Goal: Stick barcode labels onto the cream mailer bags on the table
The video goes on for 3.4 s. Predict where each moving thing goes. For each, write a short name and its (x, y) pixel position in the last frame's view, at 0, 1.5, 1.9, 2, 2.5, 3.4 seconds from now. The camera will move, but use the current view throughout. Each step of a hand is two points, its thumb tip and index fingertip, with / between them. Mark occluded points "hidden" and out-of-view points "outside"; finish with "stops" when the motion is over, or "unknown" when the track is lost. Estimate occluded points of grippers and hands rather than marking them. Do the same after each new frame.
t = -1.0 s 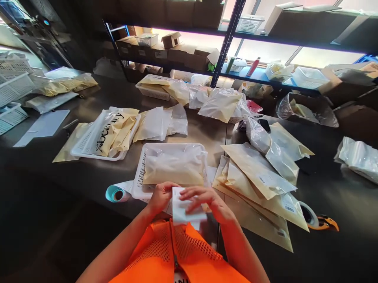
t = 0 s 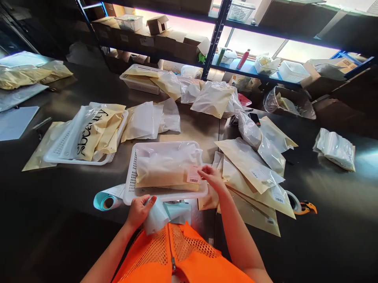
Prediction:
cream mailer bag: (167, 167) (194, 163) (253, 179) (259, 180) stops
label roll with blue backing strip: (157, 215) hidden (166, 209) (170, 201) (173, 201) (152, 243)
right hand: (198, 171)/(202, 173) (230, 163)/(225, 164) (303, 191)/(320, 194) (261, 183)/(270, 178) (185, 191)/(185, 188) (190, 267)/(180, 263)

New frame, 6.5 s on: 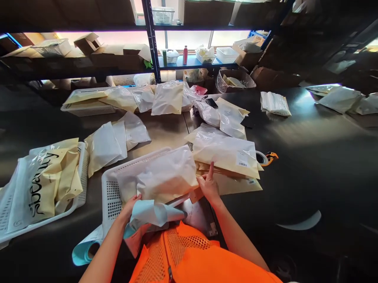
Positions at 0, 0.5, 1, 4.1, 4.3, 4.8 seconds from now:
cream mailer bag: (167, 176) (175, 183) (175, 184) (228, 148) stops
label roll with blue backing strip: (148, 216) (147, 222) (145, 220) (141, 220) (143, 216) (148, 229)
left hand: (144, 195)/(143, 197) (147, 195)/(144, 198) (148, 196)/(146, 197) (113, 204)/(122, 210) (112, 206)/(130, 204) (141, 203)/(141, 198)
right hand: (199, 178)/(213, 163) (208, 185)/(220, 178) (201, 185)/(203, 187) (186, 187)/(186, 177) (153, 205)/(156, 206) (174, 238)/(177, 228)

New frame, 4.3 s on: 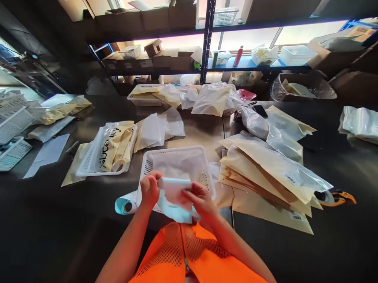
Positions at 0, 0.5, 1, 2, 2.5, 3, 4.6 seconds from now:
cream mailer bag: (176, 167) (176, 167) (176, 167) (173, 172) (203, 176) (212, 178) (210, 179)
label roll with blue backing strip: (174, 195) (177, 207) (181, 206) (161, 200) (169, 193) hidden (183, 194)
left hand: (156, 177)/(164, 182) (174, 184)/(174, 180) (179, 191)/(184, 193) (155, 197)/(149, 208) (169, 173)/(169, 177) unknown
right hand: (184, 190)/(186, 192) (201, 225)/(203, 218) (185, 194)/(187, 190) (196, 162)/(194, 148) (222, 156)/(244, 140) (239, 187)/(255, 178) (230, 197)/(241, 201)

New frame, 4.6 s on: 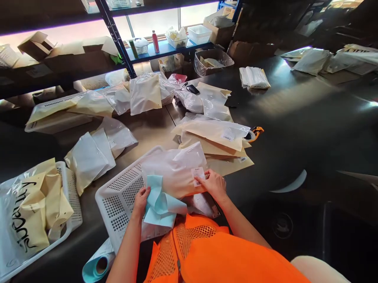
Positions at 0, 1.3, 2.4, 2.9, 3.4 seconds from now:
cream mailer bag: (176, 171) (216, 129) (196, 124) stops
label roll with blue backing strip: (158, 203) (151, 215) outside outside outside
white plastic basket: (133, 197) (133, 197) (139, 178) (144, 170) (144, 170)
left hand: (151, 187)/(151, 189) (136, 205)/(138, 202) outside unknown
right hand: (197, 177)/(207, 174) (242, 126)/(250, 123) (160, 203)/(157, 196) (107, 272)/(105, 266) outside

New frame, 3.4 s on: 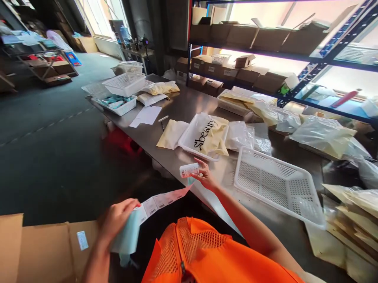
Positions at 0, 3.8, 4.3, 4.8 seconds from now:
label roll with blue backing strip: (157, 204) (155, 124) stops
strip of barcode labels: hidden (149, 96) (147, 108) (178, 129)
left hand: (136, 201)/(137, 203) (158, 74)/(152, 85) (156, 92)/(159, 102) (178, 131)/(180, 136)
right hand: (191, 173)/(190, 173) (141, 109)/(155, 103) (160, 114)/(159, 108) (178, 138)/(185, 127)

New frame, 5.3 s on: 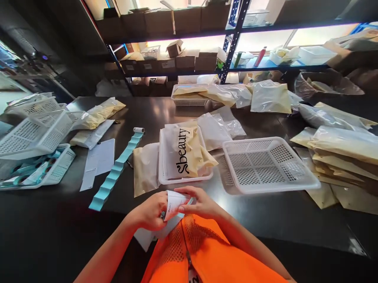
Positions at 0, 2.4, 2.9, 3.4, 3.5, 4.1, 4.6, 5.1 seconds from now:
strip of barcode labels: (173, 208) (137, 170) (135, 155) (145, 159) (150, 160) (172, 200) (165, 204) (173, 207)
white plastic basket: (185, 157) (177, 154) (176, 157) (180, 183) (185, 184) (185, 176) stops
cream mailer bag with black lettering: (185, 150) hidden (179, 147) (184, 177) (187, 175) (186, 169) stops

